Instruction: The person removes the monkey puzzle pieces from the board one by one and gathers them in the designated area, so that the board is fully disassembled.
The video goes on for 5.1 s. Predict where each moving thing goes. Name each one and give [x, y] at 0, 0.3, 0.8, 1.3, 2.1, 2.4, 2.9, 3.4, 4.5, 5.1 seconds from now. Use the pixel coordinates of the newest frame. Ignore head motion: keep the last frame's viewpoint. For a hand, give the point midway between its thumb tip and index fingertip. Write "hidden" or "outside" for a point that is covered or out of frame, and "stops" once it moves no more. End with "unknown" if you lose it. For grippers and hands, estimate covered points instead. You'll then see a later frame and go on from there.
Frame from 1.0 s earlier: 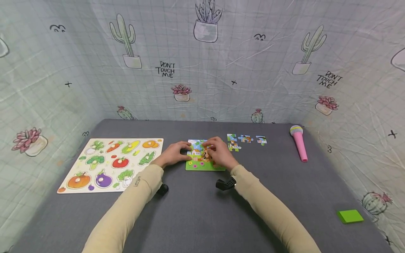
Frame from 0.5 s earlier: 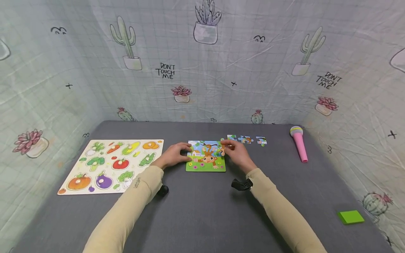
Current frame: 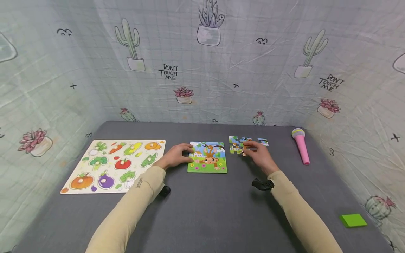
orange monkey-body jigsaw piece: [242, 148] [250, 150] stops
right hand: [243, 147] [250, 149] [249, 151] [248, 151] [224, 153] [218, 157] [216, 159] [215, 159] [215, 158] [217, 156]

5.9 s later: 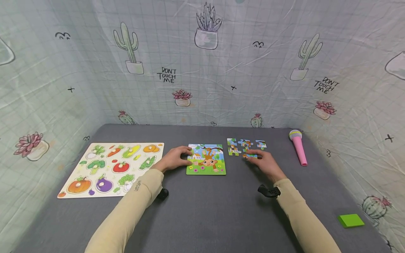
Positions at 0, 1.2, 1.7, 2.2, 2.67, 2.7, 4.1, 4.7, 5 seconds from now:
blue and green side jigsaw piece: [250, 155] [262, 153] stops
right hand: [246, 156] [262, 153] [264, 154] [264, 155] [264, 154] [265, 153] [193, 167] stops

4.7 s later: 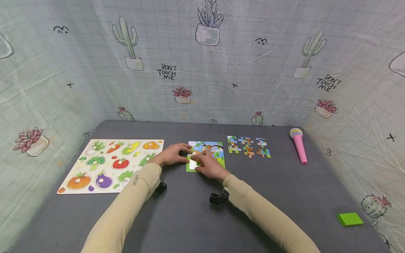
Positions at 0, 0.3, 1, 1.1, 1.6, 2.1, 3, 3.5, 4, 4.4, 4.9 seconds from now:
green corner jigsaw piece with yellow and pink flowers: [196, 160] [194, 161] [193, 161] [193, 161] [198, 162] [222, 163] [235, 163] stops
right hand: [191, 164] [191, 164] [190, 166] [189, 165] [197, 162] [222, 163] [235, 162] stops

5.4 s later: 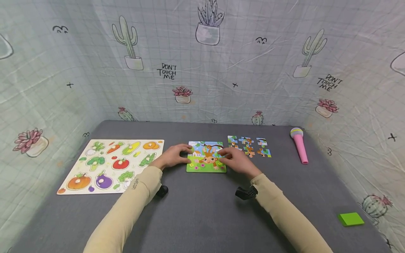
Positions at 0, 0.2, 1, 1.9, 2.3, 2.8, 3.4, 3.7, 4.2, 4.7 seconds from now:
green jigsaw piece with monkey face: [206, 166] [206, 166] [206, 166] [205, 165] [205, 165] [205, 164] [207, 161] [207, 161] [207, 164] [223, 163]
right hand: [218, 158] [210, 161] [207, 166] [208, 166] [207, 167] [207, 166] [206, 166] [206, 166] [206, 163] [221, 162]

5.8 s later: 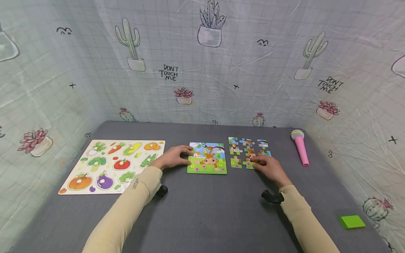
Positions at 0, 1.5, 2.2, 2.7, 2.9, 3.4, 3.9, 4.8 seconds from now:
right hand: [251, 163] [251, 162] [216, 166] [215, 167] stops

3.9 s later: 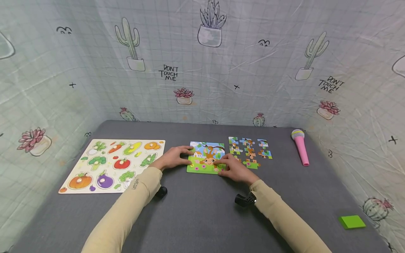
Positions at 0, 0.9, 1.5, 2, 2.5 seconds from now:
green grass corner jigsaw piece: [220, 167] [221, 166] [218, 166] [225, 161] [257, 160]
right hand: [215, 169] [215, 169] [214, 167] [223, 159] [253, 158]

